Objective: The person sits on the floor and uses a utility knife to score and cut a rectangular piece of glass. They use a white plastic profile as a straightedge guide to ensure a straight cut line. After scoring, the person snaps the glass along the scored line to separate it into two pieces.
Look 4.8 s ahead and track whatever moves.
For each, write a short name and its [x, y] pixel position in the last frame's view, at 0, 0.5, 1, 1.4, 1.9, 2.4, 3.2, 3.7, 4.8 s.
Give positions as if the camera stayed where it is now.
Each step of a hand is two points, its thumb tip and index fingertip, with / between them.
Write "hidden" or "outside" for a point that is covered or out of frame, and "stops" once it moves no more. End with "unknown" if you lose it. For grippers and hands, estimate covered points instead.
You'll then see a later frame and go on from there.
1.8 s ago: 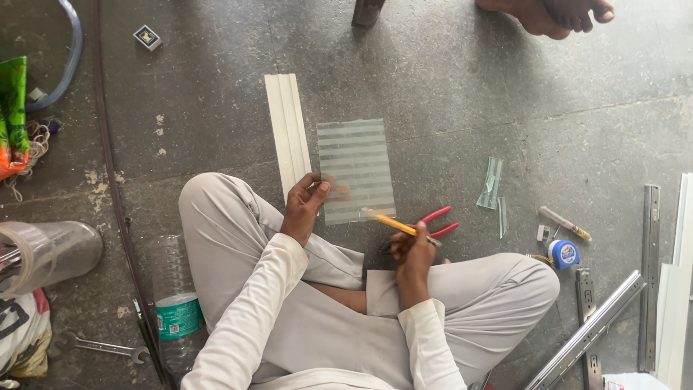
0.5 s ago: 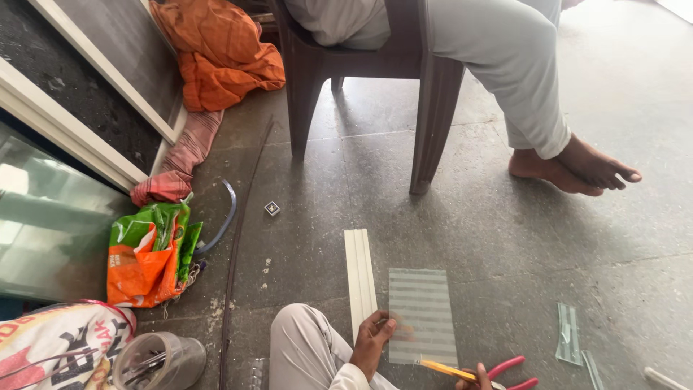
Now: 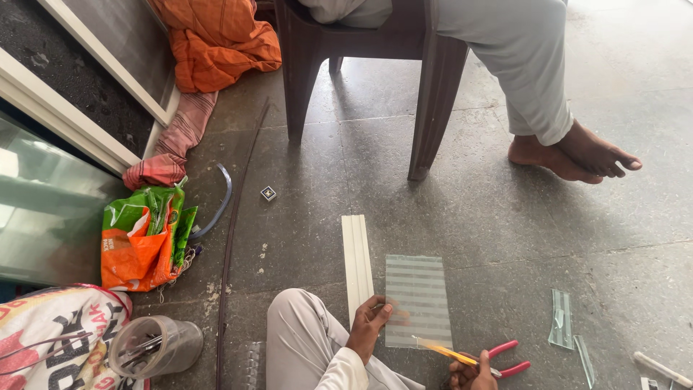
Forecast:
right hand: [485, 348]/[458, 352] [490, 356]/[466, 358] [503, 366]/[471, 363] stops

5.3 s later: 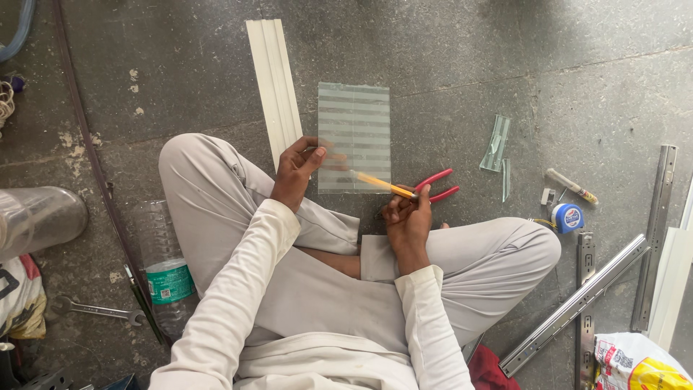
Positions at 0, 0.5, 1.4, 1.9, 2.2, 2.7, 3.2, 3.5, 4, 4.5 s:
striped rectangular glass pane: [354, 139] [354, 139] [357, 142] [357, 141] [365, 146] [373, 152] [373, 166] [372, 173] [362, 167] [364, 177]
yellow-handled glass cutter: [390, 186] [387, 190] [387, 190] [384, 162] stops
left hand: [324, 149]/[328, 147] [323, 150]/[328, 148] [325, 152]/[329, 149] [325, 150]/[329, 146] [333, 156]/[338, 151] [344, 167]/[348, 160] [351, 177]/[350, 176] [361, 188]/[352, 205] [346, 182]/[335, 204] [343, 188]/[349, 193]
right hand: [430, 188]/[400, 188] [430, 187]/[401, 190] [429, 191]/[400, 192] [444, 189]/[415, 187] [449, 178]/[424, 178] [417, 150]/[392, 167] [408, 158]/[389, 180] [405, 163]/[383, 180] [393, 184]/[381, 198] [392, 200]/[381, 199]

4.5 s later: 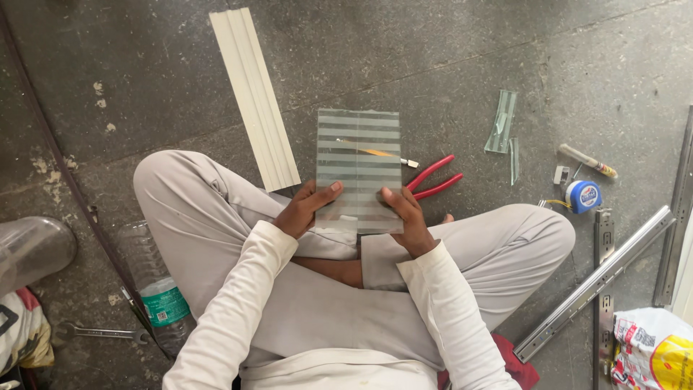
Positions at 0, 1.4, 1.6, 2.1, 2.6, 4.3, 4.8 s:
striped rectangular glass pane: [358, 170] [361, 173] [357, 171] [350, 163] [318, 144] [321, 126] [317, 124]
thin metal nail: [575, 172] [575, 172] [575, 172] [575, 172] [575, 172] hidden [570, 143]
left hand: [336, 186]/[344, 189] [352, 200]/[337, 212] [350, 199]/[344, 208] [334, 190]/[334, 187] [297, 170]/[301, 170] [302, 143]/[308, 148] [295, 150]/[305, 147]
right hand: [391, 191]/[379, 190] [388, 164]/[372, 186] [390, 162]/[373, 183] [392, 160]/[373, 178] [417, 157]/[392, 168] [556, 157]/[577, 159] [562, 150]/[572, 141]

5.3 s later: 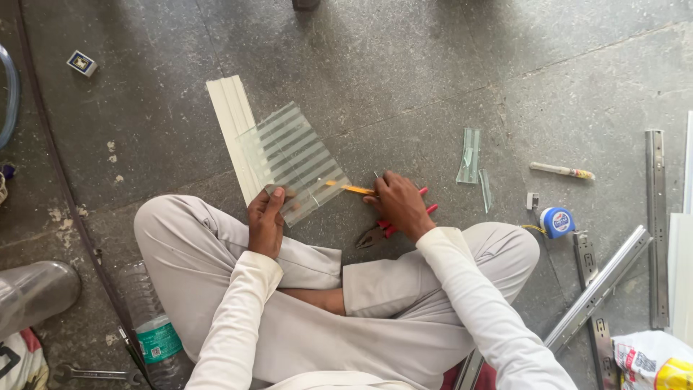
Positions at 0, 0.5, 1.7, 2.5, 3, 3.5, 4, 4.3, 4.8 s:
striped rectangular glass pane: [292, 164] [298, 163] [319, 163] [325, 168] stops
yellow-handled glass cutter: [355, 190] [422, 159] [429, 164] stops
thin metal nail: [378, 175] hidden [346, 209] [347, 208] [346, 207] stops
left hand: [277, 191]/[288, 188] [284, 190]/[294, 188] [315, 178]/[321, 183] [324, 186]/[311, 207] [317, 187]/[305, 193] [334, 219]/[309, 189] stops
right hand: [366, 198]/[382, 190] [411, 176]/[425, 181] [350, 215]/[357, 216] stops

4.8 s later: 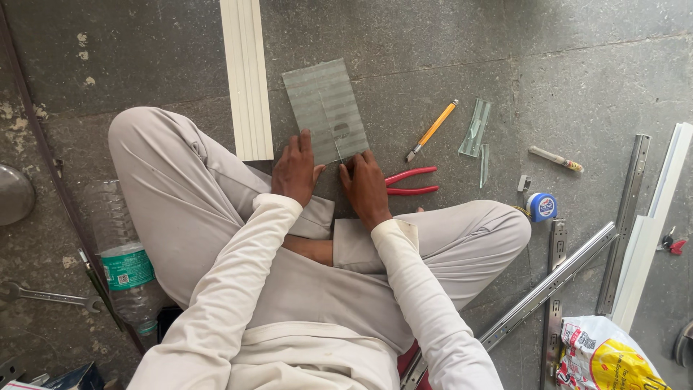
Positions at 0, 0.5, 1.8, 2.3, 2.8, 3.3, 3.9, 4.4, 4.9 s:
left hand: [323, 168]/[305, 132] [323, 168]/[307, 133] [311, 93]/[280, 69] [314, 96]/[284, 71] [313, 102]/[285, 77] unknown
right hand: [341, 166]/[350, 167] [342, 167]/[350, 168] [363, 82]/[386, 71] [349, 85]/[379, 64] [349, 88]/[377, 66] [349, 88]/[376, 66] stops

